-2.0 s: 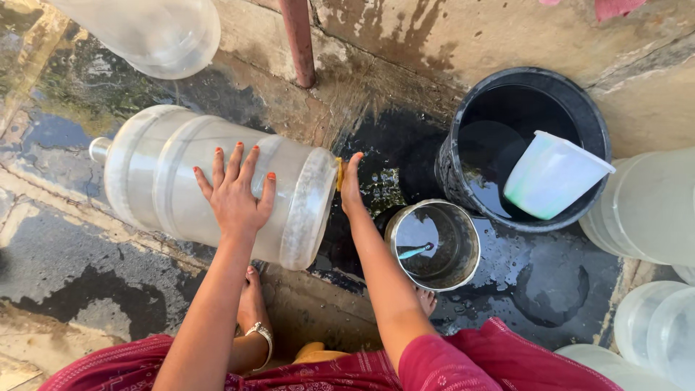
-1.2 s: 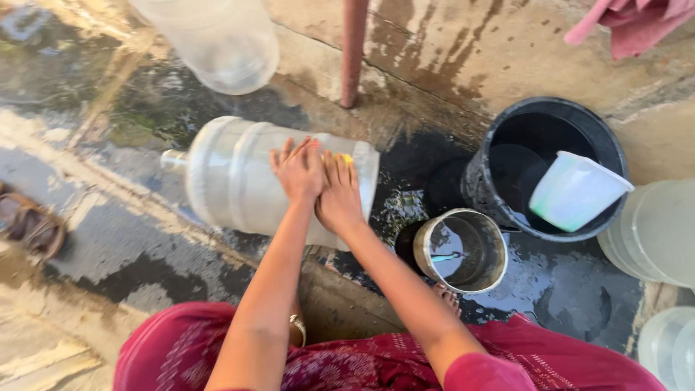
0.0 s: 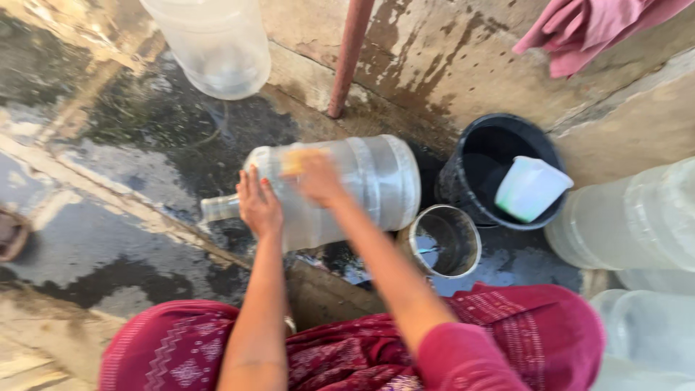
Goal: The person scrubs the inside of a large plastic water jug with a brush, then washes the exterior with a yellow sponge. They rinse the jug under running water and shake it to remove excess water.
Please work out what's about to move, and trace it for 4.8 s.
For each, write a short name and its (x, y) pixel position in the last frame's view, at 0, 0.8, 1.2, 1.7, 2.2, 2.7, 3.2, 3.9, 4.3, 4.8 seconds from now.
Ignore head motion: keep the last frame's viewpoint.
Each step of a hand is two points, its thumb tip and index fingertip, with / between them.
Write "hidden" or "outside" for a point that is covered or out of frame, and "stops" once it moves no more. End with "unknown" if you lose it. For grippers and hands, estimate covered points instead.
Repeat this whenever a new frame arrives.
large clear plastic water jug: (326, 193) (323, 175) (327, 187) (329, 180) (337, 180) (330, 172) (338, 180) (337, 180) (325, 171) (329, 171)
yellow sponge: (295, 162) (407, 164) (415, 151) (339, 165) (297, 198) (424, 159) (287, 176) (302, 194) (419, 160) (285, 180)
left hand: (266, 181)/(253, 168) (270, 179)/(244, 160) (272, 177)/(240, 182) (263, 169)/(241, 170) (267, 166)/(246, 168) (262, 173)/(245, 166) (265, 166)/(256, 153) (265, 160)/(255, 150) (258, 179)/(242, 170) (263, 163)/(241, 159)
right hand: (286, 178)/(298, 157) (381, 176)/(411, 154) (401, 143)/(422, 148) (330, 190)/(348, 162) (289, 242)/(299, 201) (420, 150)/(419, 162) (274, 220)/(283, 184) (297, 236)/(306, 197) (410, 149)/(416, 164) (273, 213)/(288, 176)

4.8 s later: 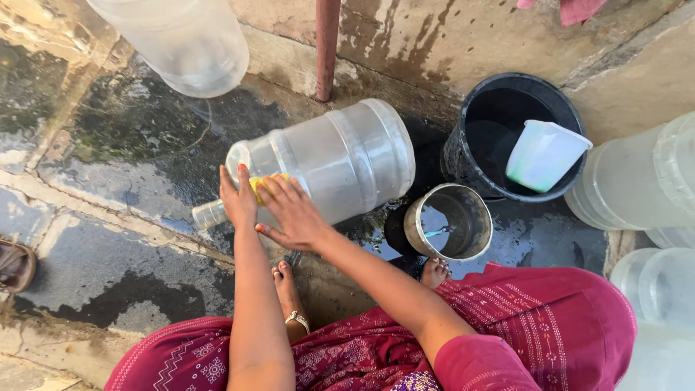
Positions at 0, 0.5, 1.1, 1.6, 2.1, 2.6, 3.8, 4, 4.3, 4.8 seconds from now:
yellow sponge: (268, 186) (348, 144) (409, 137) (278, 167) (397, 131) (399, 142) (415, 143) (296, 186) (388, 152) (404, 127)
left hand: (243, 169)/(221, 167) (246, 162)/(223, 162) (231, 198)/(221, 187) (247, 168)/(229, 161) (243, 167)/(227, 162) (236, 176)/(219, 166) (257, 165)/(229, 159) (254, 161)/(226, 156) (241, 163)/(223, 153) (249, 169)/(223, 157)
right hand: (261, 223)/(271, 181) (317, 176)/(355, 139) (390, 143)/(400, 147) (269, 201)/(272, 168) (371, 147)/(392, 132) (373, 164)/(401, 139) (379, 159)/(418, 140) (283, 236)/(289, 199) (379, 168)/(386, 165) (381, 144)/(393, 133)

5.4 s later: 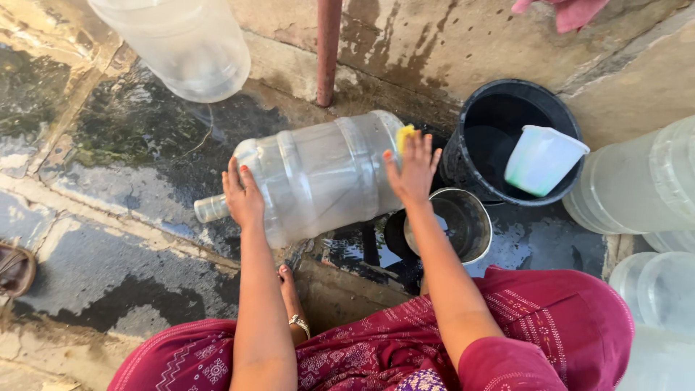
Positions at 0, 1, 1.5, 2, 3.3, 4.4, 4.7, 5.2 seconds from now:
yellow sponge: (405, 137) (410, 146) (290, 168) (269, 161) (409, 142) (298, 176) (374, 163) (407, 140)
left hand: (243, 170)/(231, 159) (253, 181)/(233, 167) (243, 176)/(235, 163) (228, 178)/(238, 165) (245, 177)/(222, 172) (240, 172)/(231, 160) (231, 184)/(224, 171) (250, 182)/(222, 176)
right hand: (385, 153)/(410, 135) (393, 143)/(411, 145) (280, 190)/(287, 163) (253, 183)/(253, 165) (394, 139)/(408, 146) (279, 219)/(288, 185) (346, 189)/(372, 159) (384, 141)/(414, 139)

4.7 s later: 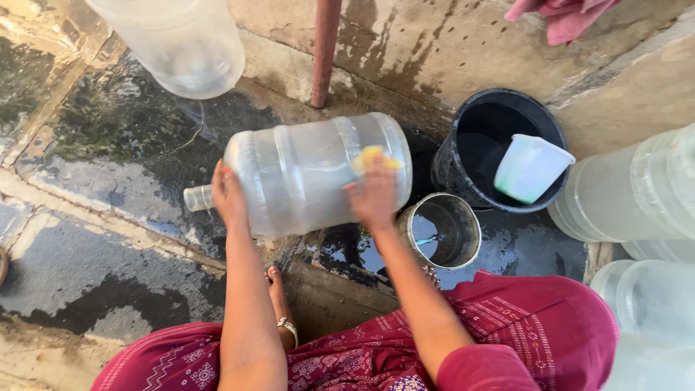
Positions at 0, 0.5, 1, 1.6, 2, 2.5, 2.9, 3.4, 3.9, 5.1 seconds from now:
large clear plastic water jug: (313, 175) (315, 182) (316, 178) (320, 172) (315, 181) (320, 178) (325, 186) (315, 175) (310, 179) (334, 159)
yellow sponge: (372, 160) (405, 140) (349, 154) (321, 177) (410, 166) (269, 181) (350, 132) (306, 132) (319, 173) (304, 211)
left hand: (228, 175)/(221, 162) (248, 174)/(219, 167) (248, 164)/(222, 159) (238, 165)/(222, 158) (230, 178)/(220, 168) (225, 170)/(224, 161) (199, 201)/(211, 220) (208, 168)/(205, 164) (289, 143)/(255, 126) (338, 151)/(307, 124)
right hand: (344, 185)/(371, 156) (383, 139)/(412, 139) (329, 182)/(354, 153) (307, 210)/(315, 177) (395, 159)/(406, 170) (270, 213)/(267, 191) (317, 136)/(338, 135) (295, 173)/(307, 137) (307, 212)/(307, 171) (321, 239)/(307, 228)

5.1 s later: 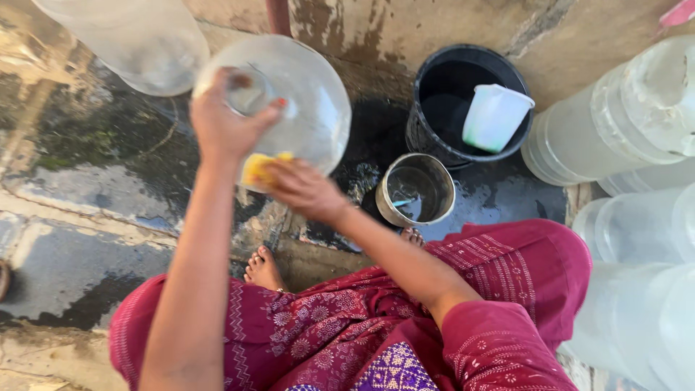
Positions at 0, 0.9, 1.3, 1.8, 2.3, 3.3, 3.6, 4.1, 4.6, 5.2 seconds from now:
large clear plastic water jug: (277, 112) (205, 118) (249, 177) (263, 161) (253, 117) (184, 104) (252, 126) (283, 154) (246, 142) (186, 156)
yellow sponge: (264, 169) (350, 204) stops
left hand: (278, 103)/(247, 82) (44, 160)/outside (171, 111)/(140, 97) (149, 104)/(116, 89) (122, 120)/(86, 101) outside (98, 107)/(50, 65) (95, 159)/(46, 119) (72, 119)/(35, 91) outside
right hand: (283, 194)/(266, 182) (397, 81)/(371, 73) (357, 162)/(328, 156) (371, 150)/(343, 147) (398, 123)/(392, 120) (472, 98)/(408, 91) (392, 143)/(372, 138) (457, 135)/(434, 101) (470, 136)/(443, 103) (438, 129)/(424, 112)

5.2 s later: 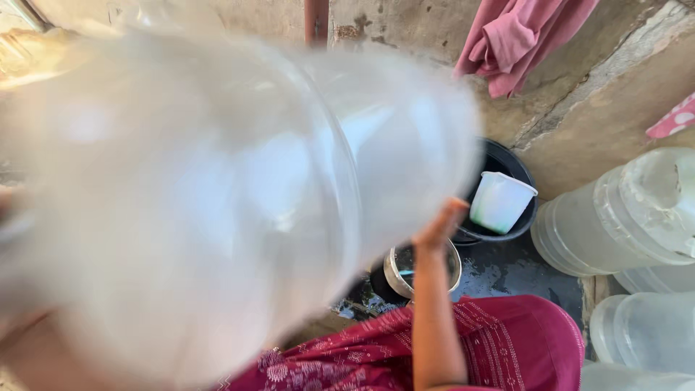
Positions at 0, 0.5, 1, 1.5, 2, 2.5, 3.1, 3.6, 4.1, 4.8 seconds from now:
large clear plastic water jug: (228, 195) (274, 214) (295, 91) (330, 203) (357, 111) (334, 169) (341, 160) (346, 103) (345, 132) (382, 105)
left hand: (98, 168)/(76, 155) (153, 138)/(127, 132) (94, 141)/(128, 129) (171, 185)/(183, 210) (79, 142)/(105, 146) (161, 157)/(161, 155) (140, 147)/(165, 164) (123, 156)/(117, 141) (150, 151)/(148, 161) (92, 148)/(104, 162)
right hand: (445, 194)/(434, 178) (387, 203)/(370, 208) (480, 185)/(528, 97) (436, 173)/(441, 182) (530, 154)/(500, 132) (455, 155)/(456, 158) (499, 144)/(471, 145) (550, 157)/(531, 123) (538, 151)/(515, 131) (561, 158)/(545, 126)

